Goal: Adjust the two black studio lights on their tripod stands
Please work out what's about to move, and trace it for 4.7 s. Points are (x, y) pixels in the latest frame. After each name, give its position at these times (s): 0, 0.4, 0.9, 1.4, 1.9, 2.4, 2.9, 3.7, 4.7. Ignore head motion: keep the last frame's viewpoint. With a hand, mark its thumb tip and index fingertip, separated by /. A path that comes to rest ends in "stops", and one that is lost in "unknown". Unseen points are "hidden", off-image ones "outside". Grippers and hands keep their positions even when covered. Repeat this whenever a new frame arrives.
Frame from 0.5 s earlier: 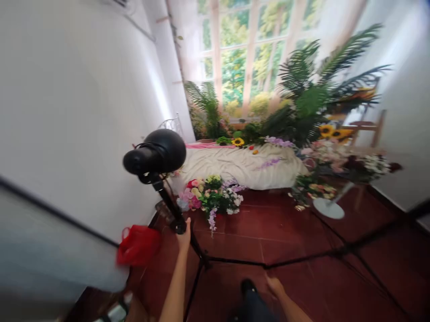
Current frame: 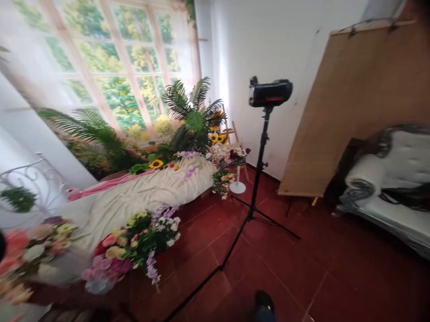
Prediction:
black ZHEYU studio light on tripod: (271, 93) (271, 93) (271, 93) (271, 93) (269, 91) (267, 91) (265, 91) (260, 97) (258, 114)

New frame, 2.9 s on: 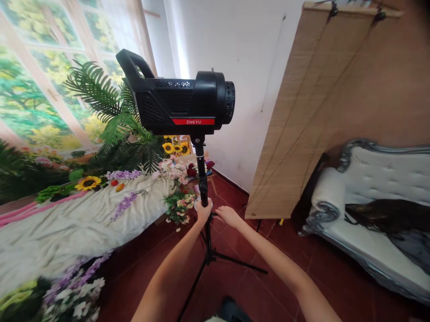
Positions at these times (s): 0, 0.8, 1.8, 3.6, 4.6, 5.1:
black ZHEYU studio light on tripod: (185, 104) (183, 113) (191, 143) (191, 147) (201, 147) hidden
right hand: (214, 217)/(218, 217) (214, 216)/(217, 217) (215, 216)/(217, 215) (216, 217)/(217, 213) (224, 229)/(224, 225) outside

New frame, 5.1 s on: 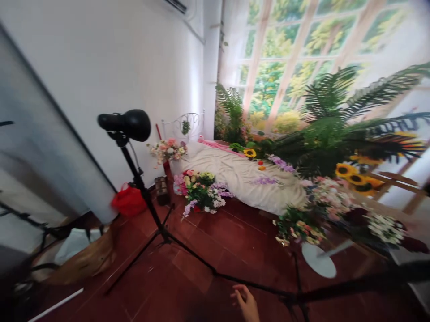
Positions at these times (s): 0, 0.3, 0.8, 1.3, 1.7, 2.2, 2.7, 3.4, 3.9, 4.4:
black dome-shaped studio lamp on tripod: (126, 124) (126, 124) (126, 124) (126, 124) (127, 126) (126, 126) (121, 124) (116, 110) (95, 64) (102, 79)
right hand: (236, 289)/(235, 290) (187, 266)/(187, 269) (161, 211)/(160, 219) (146, 186)/(148, 192) (147, 189)/(149, 191) (145, 185)/(148, 189) (147, 188)/(150, 193) (126, 178)/(131, 173) (111, 152)/(117, 145) (116, 162)/(123, 154)

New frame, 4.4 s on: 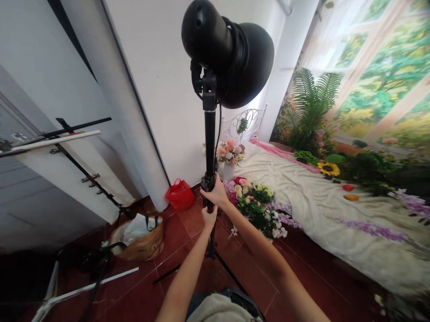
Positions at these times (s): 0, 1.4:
right hand: (200, 188)/(207, 174) (218, 207)/(218, 210)

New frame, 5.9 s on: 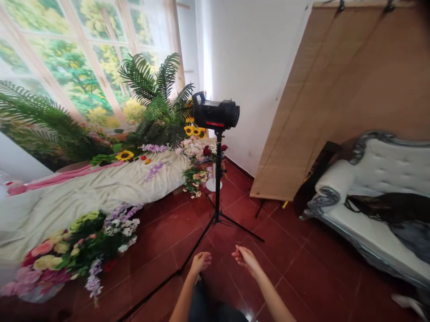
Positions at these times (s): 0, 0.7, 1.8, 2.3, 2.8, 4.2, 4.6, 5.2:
black ZHEYU studio light on tripod: (216, 114) (216, 114) (214, 115) (214, 114) (213, 100) (213, 73) stops
left hand: (209, 251)/(209, 255) (220, 161)/(217, 158) (222, 159)/(219, 158) (221, 163)/(220, 161) (221, 162)/(220, 163) (222, 159)/(220, 162) unknown
right hand: (235, 245)/(237, 251) (227, 166)/(224, 172) (229, 166)/(226, 164) (213, 158)/(216, 153) (212, 146)/(215, 145) (214, 141)/(216, 137) (224, 165)/(225, 167) (225, 165)/(225, 169)

